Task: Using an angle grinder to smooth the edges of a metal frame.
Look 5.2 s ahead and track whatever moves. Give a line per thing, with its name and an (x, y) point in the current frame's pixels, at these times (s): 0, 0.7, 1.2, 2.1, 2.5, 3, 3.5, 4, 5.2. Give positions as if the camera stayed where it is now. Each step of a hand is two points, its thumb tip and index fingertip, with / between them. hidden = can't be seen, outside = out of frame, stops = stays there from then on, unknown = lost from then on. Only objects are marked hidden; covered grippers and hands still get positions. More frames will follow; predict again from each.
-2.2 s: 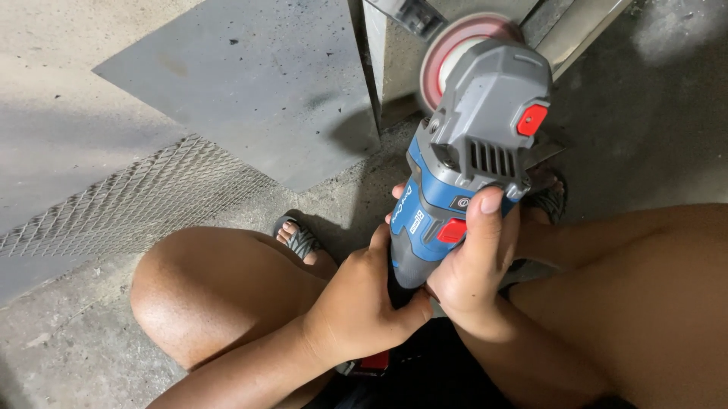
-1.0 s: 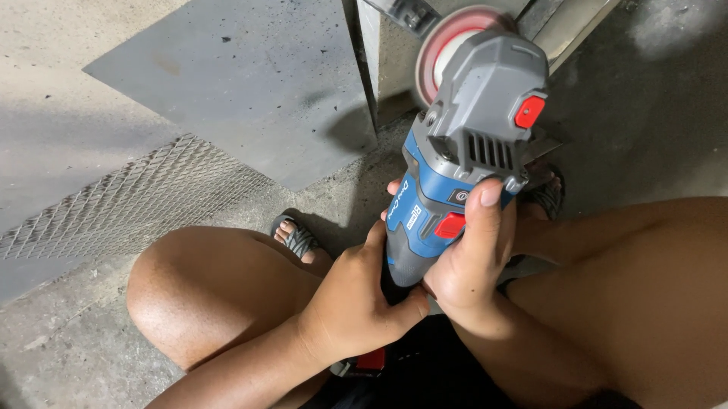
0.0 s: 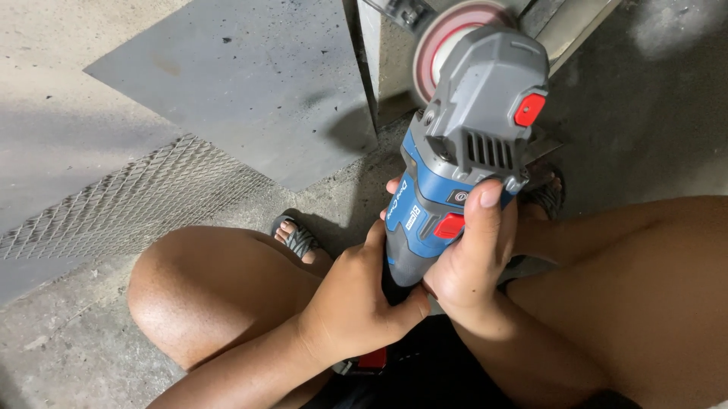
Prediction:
blue and grey cordless angle grinder: (454, 157) (456, 162) (467, 169) (469, 170) (475, 171) (470, 172) (474, 180) (464, 171) (462, 168)
right hand: (490, 194)/(449, 148) (491, 192)/(453, 147) (448, 211)/(489, 156) (421, 209)/(547, 141) (426, 211)/(549, 142) (423, 209)/(546, 138) (425, 208)/(552, 149) (420, 203)/(535, 137) (412, 200)/(532, 129)

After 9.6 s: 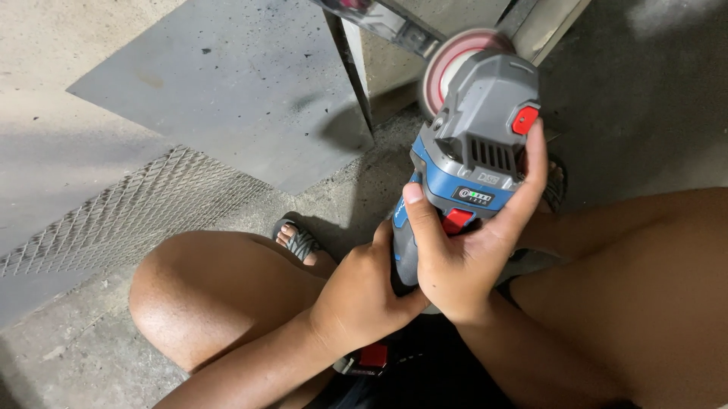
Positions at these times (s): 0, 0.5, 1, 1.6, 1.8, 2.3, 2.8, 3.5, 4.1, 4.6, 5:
blue and grey cordless angle grinder: (460, 161) (458, 161) (447, 161) (452, 157) (449, 155) (445, 159) (444, 162) (442, 160) (458, 177) (451, 179) (445, 175)
left hand: (425, 293)/(397, 225) (424, 293)/(396, 236) (416, 297)/(395, 243) (422, 293)/(397, 237) (419, 293)/(393, 237) (415, 293)/(386, 241) (415, 296)/(384, 229) (413, 292)/(383, 240) (408, 294)/(390, 241) (407, 294)/(389, 249) (409, 289)/(393, 251)
right hand: (417, 194)/(529, 130) (415, 194)/(527, 128) (402, 198)/(521, 121) (410, 195)/(523, 125) (407, 193)/(523, 121) (400, 197)/(517, 121) (400, 196)/(511, 127) (395, 201)/(514, 119) (443, 218)/(485, 144) (467, 208)/(428, 163) (451, 201)/(428, 161)

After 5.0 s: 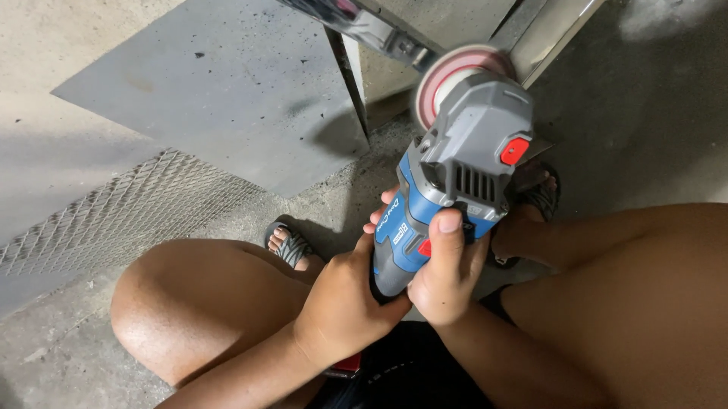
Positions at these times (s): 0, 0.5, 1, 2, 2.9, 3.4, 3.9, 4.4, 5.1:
left hand: (404, 298)/(389, 260) (408, 297)/(389, 255) (408, 296)/(388, 252) (408, 297)/(389, 252) (410, 296)/(385, 244) (411, 299)/(385, 238) (409, 296)/(383, 232) (409, 296)/(380, 239) (408, 299)/(382, 243)
right hand: (447, 216)/(425, 173) (451, 217)/(429, 171) (456, 217)/(425, 167) (457, 216)/(425, 168) (467, 213)/(436, 162) (461, 209)/(439, 161) (459, 207)/(436, 159) (460, 212)/(442, 155) (465, 208)/(443, 160)

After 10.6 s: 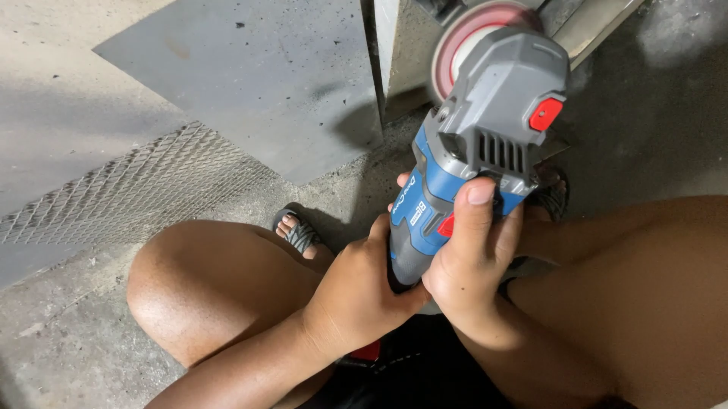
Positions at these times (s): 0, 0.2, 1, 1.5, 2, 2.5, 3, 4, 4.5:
right hand: (476, 192)/(470, 145) (472, 191)/(466, 142) (479, 187)/(473, 129) (481, 188)/(466, 134) (484, 184)/(465, 137) (484, 185)/(473, 141) (478, 183)/(477, 132) (478, 183)/(464, 128) (498, 193)/(474, 143)

